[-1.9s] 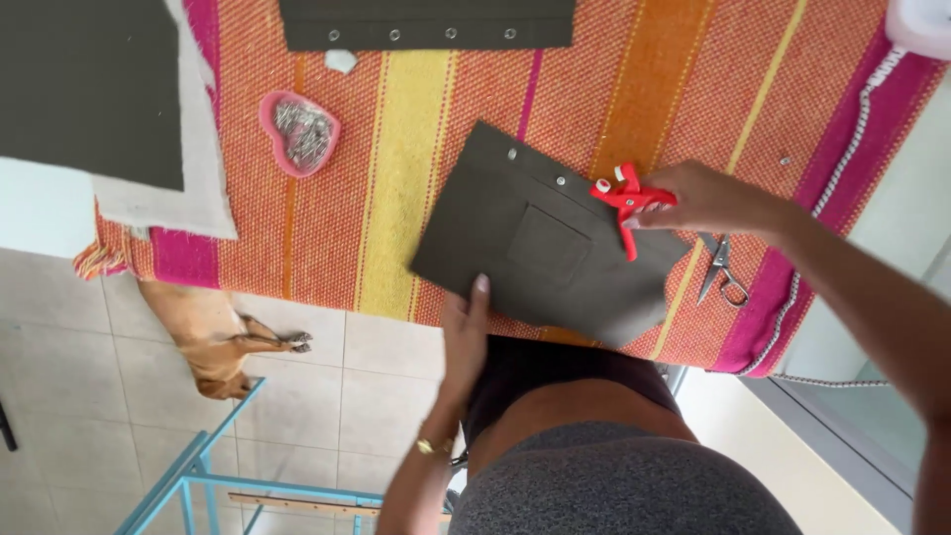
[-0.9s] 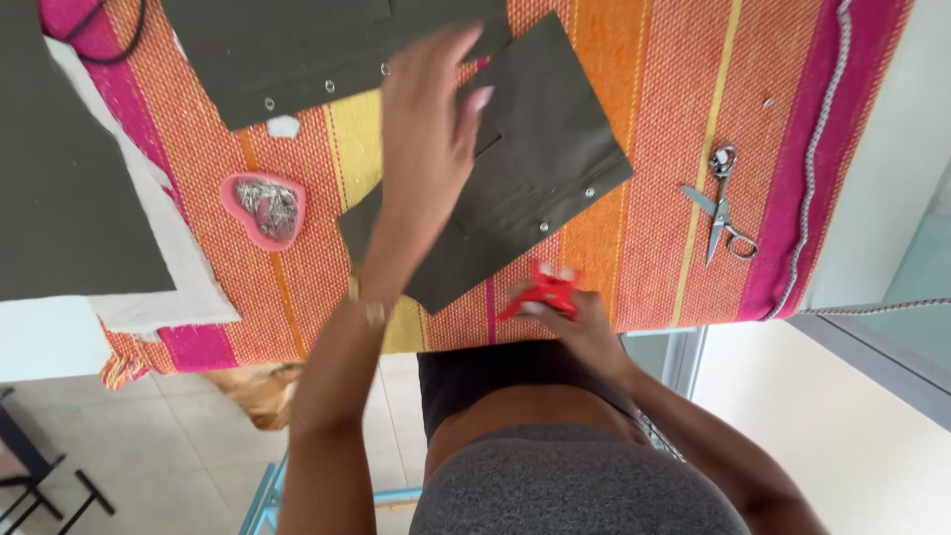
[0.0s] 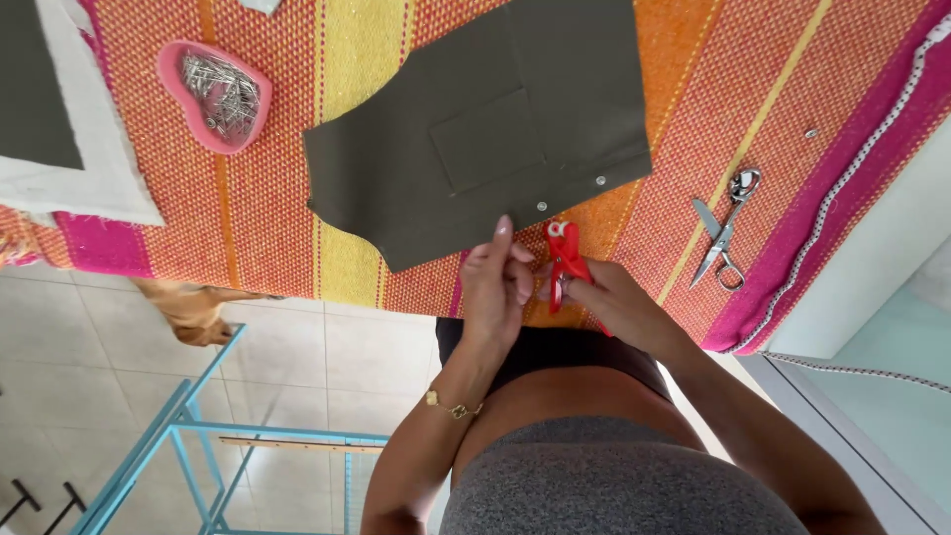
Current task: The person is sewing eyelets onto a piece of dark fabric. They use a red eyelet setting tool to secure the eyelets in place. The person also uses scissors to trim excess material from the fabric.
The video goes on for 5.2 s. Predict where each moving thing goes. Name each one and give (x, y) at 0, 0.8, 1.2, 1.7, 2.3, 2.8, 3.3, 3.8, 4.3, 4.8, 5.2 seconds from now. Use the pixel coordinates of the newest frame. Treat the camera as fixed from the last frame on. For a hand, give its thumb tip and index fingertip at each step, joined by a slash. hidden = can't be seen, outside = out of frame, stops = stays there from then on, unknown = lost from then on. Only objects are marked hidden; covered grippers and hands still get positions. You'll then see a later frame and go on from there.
dark olive fabric panel with pocket: (487, 137) (478, 142) (469, 144) (469, 143) (470, 141) (470, 142) (468, 146) (466, 146) (471, 139) (479, 142) (492, 148)
red eyelet setting pliers: (566, 260) (582, 253) (596, 284) (563, 322) (554, 299) (579, 248) (563, 233) (566, 232) (578, 226) (575, 228) (588, 220)
left hand: (500, 222)/(523, 256) (518, 219)/(542, 247) (514, 216)/(536, 242) (512, 217)/(536, 250) (515, 216)/(533, 257) (516, 218)/(528, 259) (520, 218)/(533, 257) (518, 218)/(533, 258) (569, 238)/(548, 214) (577, 205)/(577, 213) (595, 227)/(590, 242)
right hand: (557, 286)/(548, 293) (573, 274)/(579, 284) (563, 308)/(553, 278) (548, 337)/(551, 320) (534, 344)/(531, 293) (557, 281)/(569, 288) (543, 259)/(564, 272) (554, 255)/(570, 271) (576, 254)/(593, 273) (572, 245)/(582, 260) (576, 239)/(598, 261)

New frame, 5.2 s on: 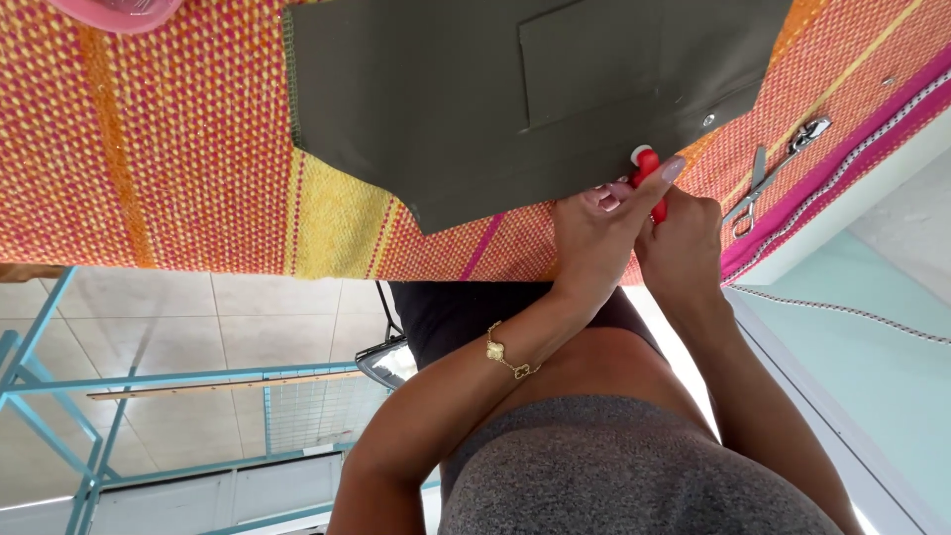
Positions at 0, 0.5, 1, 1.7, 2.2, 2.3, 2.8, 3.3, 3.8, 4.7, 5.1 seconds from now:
dark olive fabric panel with pocket: (550, 74) (543, 88) (550, 85) (568, 61) (546, 73) (546, 72) (541, 78) (547, 90) stops
red eyelet setting pliers: (649, 178) (651, 181) (661, 192) (651, 207) (645, 183) (644, 181) (645, 178) (647, 180) (646, 177) (630, 195) (632, 191)
left hand: (671, 193)/(648, 204) (674, 179)/(652, 183) (629, 152)/(641, 181) (618, 159)/(620, 159) (617, 172)/(595, 144) (621, 170)/(598, 141) (617, 174)/(595, 144) (622, 169)/(621, 166) (634, 170)/(618, 146) (663, 167)/(650, 177) (679, 169)/(660, 173)
right hand: (631, 200)/(648, 225) (630, 200)/(650, 232) (638, 199)/(621, 216) (647, 230)/(653, 255) (623, 195)/(632, 240) (620, 194)/(633, 240) (621, 189)/(630, 237) (618, 186)/(622, 240) (614, 191)/(631, 234) (606, 189)/(631, 207) (608, 193)/(632, 208)

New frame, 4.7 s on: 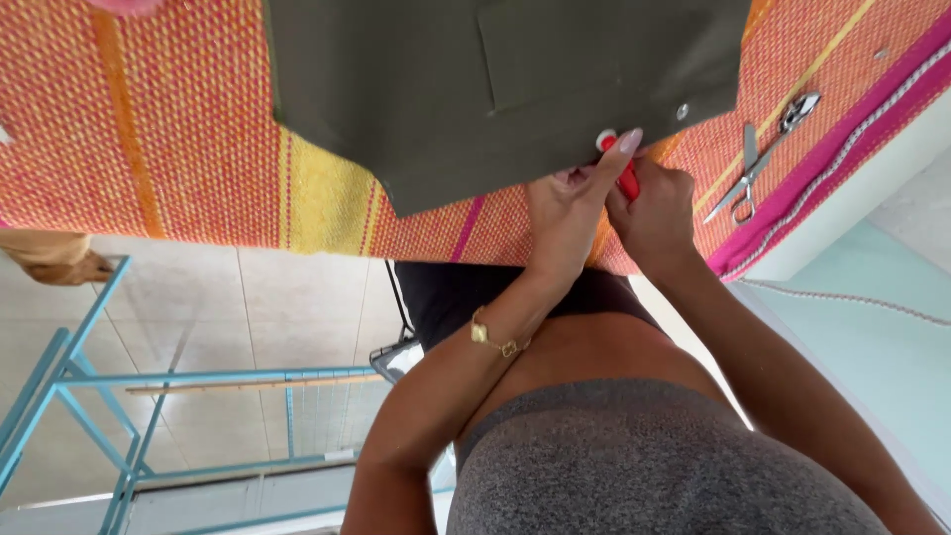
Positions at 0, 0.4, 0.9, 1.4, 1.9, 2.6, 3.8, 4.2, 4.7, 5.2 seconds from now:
dark olive fabric panel with pocket: (523, 59) (522, 51) (522, 54) (544, 50) (568, 32) (557, 34) (616, 121) (661, 221) (651, 123) (626, 121)
red eyelet setting pliers: (624, 171) (625, 165) (621, 171) (639, 164) (884, 129) (862, 94) stops
left hand: (637, 123)/(627, 137) (649, 122)/(635, 131) (644, 129)/(627, 133) (600, 122)/(611, 153) (640, 127)/(618, 111) (611, 123)/(622, 124) (429, 264)/(354, 211) (489, 254)/(472, 142) (534, 16)/outside (545, 27)/outside
right hand: (602, 168)/(629, 186) (603, 170)/(629, 187) (598, 169)/(623, 184) (642, 188)/(606, 224) (874, 155)/(916, 138) (788, 175)/(814, 159) (795, 147)/(773, 138) (824, 103)/(801, 77) outside outside

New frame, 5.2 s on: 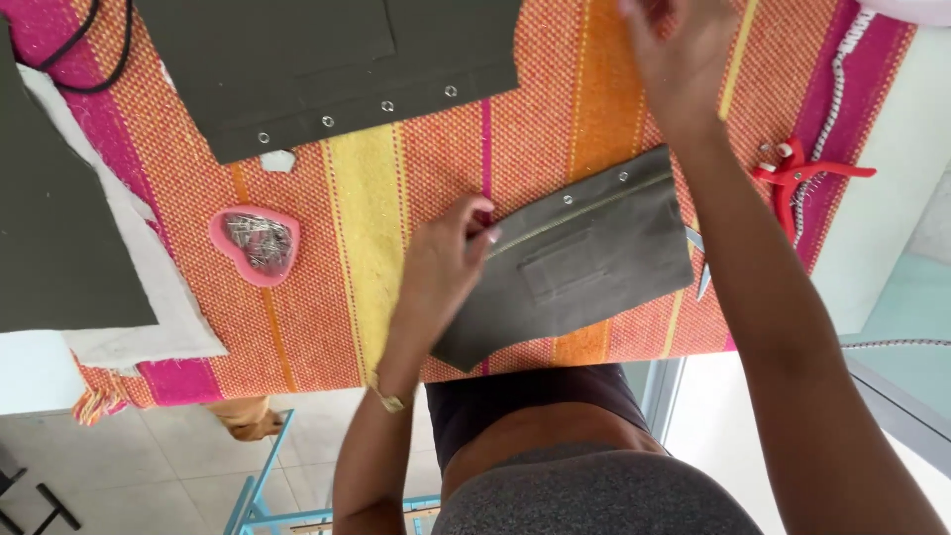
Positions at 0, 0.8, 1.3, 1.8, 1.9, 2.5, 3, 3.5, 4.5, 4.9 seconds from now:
dark olive fabric panel with pocket: (562, 265) (589, 271) (590, 266) (561, 275) (562, 274) (566, 272) (574, 267) (593, 264) stops
left hand: (488, 228)/(489, 208) (615, 194)/(615, 181) (526, 188)/(529, 189) (525, 246)/(529, 226) (523, 247)/(528, 223) (524, 253)/(524, 226) (530, 242)/(526, 228) (547, 250)/(529, 236) (545, 245)/(538, 238) (529, 261)/(529, 236)
right hand: (623, 9)/(626, 16) (619, 83)/(631, 81) (607, 85)/(620, 83) (536, 229)/(537, 226) (531, 226)/(531, 226) (525, 225)/(535, 225) (550, 218)/(542, 221) (638, 237)/(632, 231) (595, 224)/(598, 213) (565, 209)/(576, 212)

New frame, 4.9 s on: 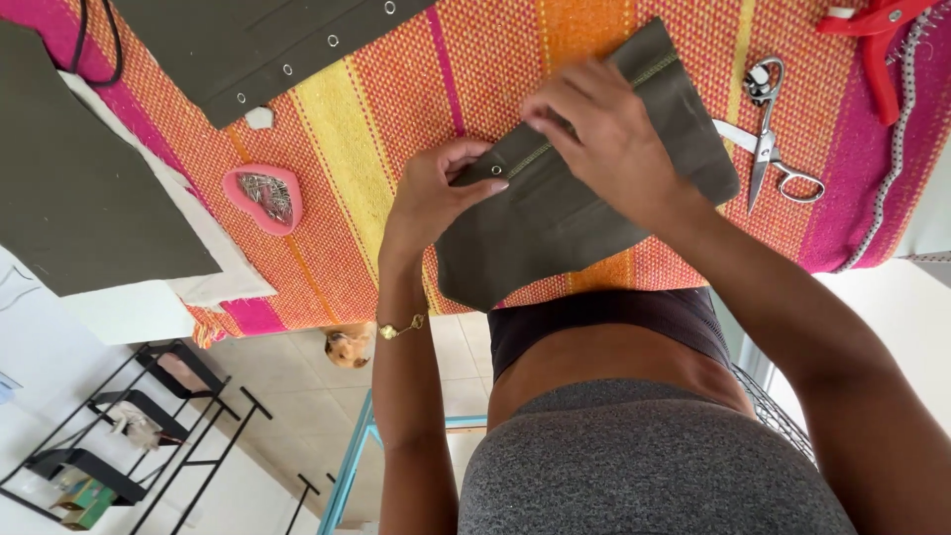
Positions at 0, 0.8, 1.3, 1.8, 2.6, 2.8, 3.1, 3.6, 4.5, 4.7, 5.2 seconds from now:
dark olive fabric panel with pocket: (580, 186) (569, 186) (567, 183) (566, 182) (562, 161) (547, 128) (520, 96) (524, 111) (537, 125) (533, 123) (526, 116)
small metal eyelet ring: (496, 169) (500, 166) (498, 161) (508, 157) hidden hidden hidden hidden (490, 49) stops
left hand: (503, 185)/(504, 157) (491, 181)/(498, 169) (492, 172)/(500, 166) (492, 174)/(500, 163) (500, 126)/(493, 93) (493, 82)/(495, 57) (477, 60)/(495, 47) (480, 60)/(503, 53) (484, 51)/(502, 44) (482, 58)/(503, 49) (478, 68)/(498, 43)
right hand: (528, 120)/(530, 122) (507, 160)/(508, 162) (512, 156)/(508, 154) (511, 168)/(518, 151) (537, 76)/(533, 73) (526, 17)/(524, 2) (519, 41)/(518, 22) (500, 56)/(491, 53) (483, 63)/(476, 48) (488, 63)/(485, 48) (505, 42)/(509, 24)

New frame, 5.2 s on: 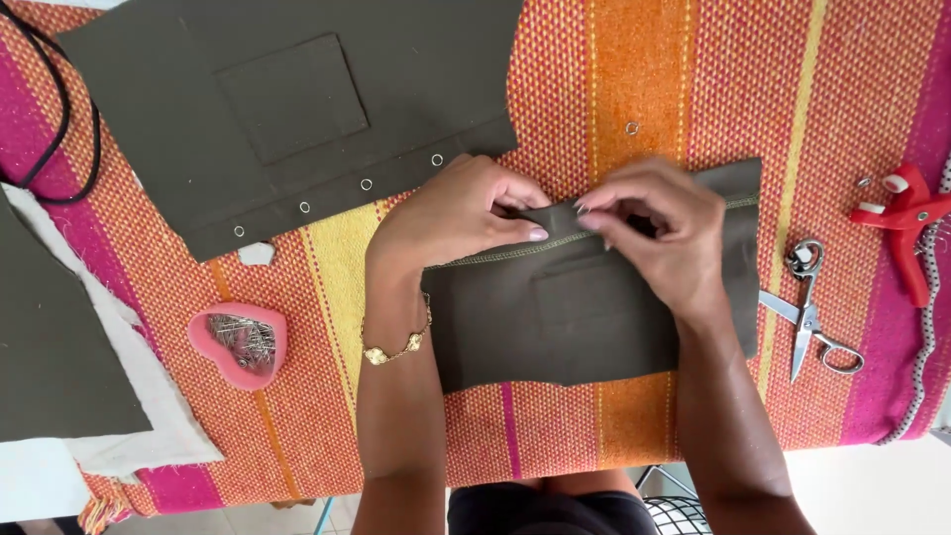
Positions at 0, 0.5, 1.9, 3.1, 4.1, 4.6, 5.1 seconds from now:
dark olive fabric panel with pocket: (591, 290) (594, 287) (604, 284) (562, 262) (554, 253) (551, 254) (548, 247)
left hand: (537, 236)/(554, 211) (535, 234)/(551, 213) (530, 230)/(517, 236) (539, 382)/(552, 356) (542, 388)/(564, 345) (541, 383)/(567, 343) (541, 372)/(567, 342)
right hand: (573, 216)/(582, 201) (550, 223)/(552, 213) (553, 218)/(554, 205) (565, 352)/(575, 351) (596, 379)/(575, 353) (603, 363)/(580, 339) (790, 337)/(839, 321)

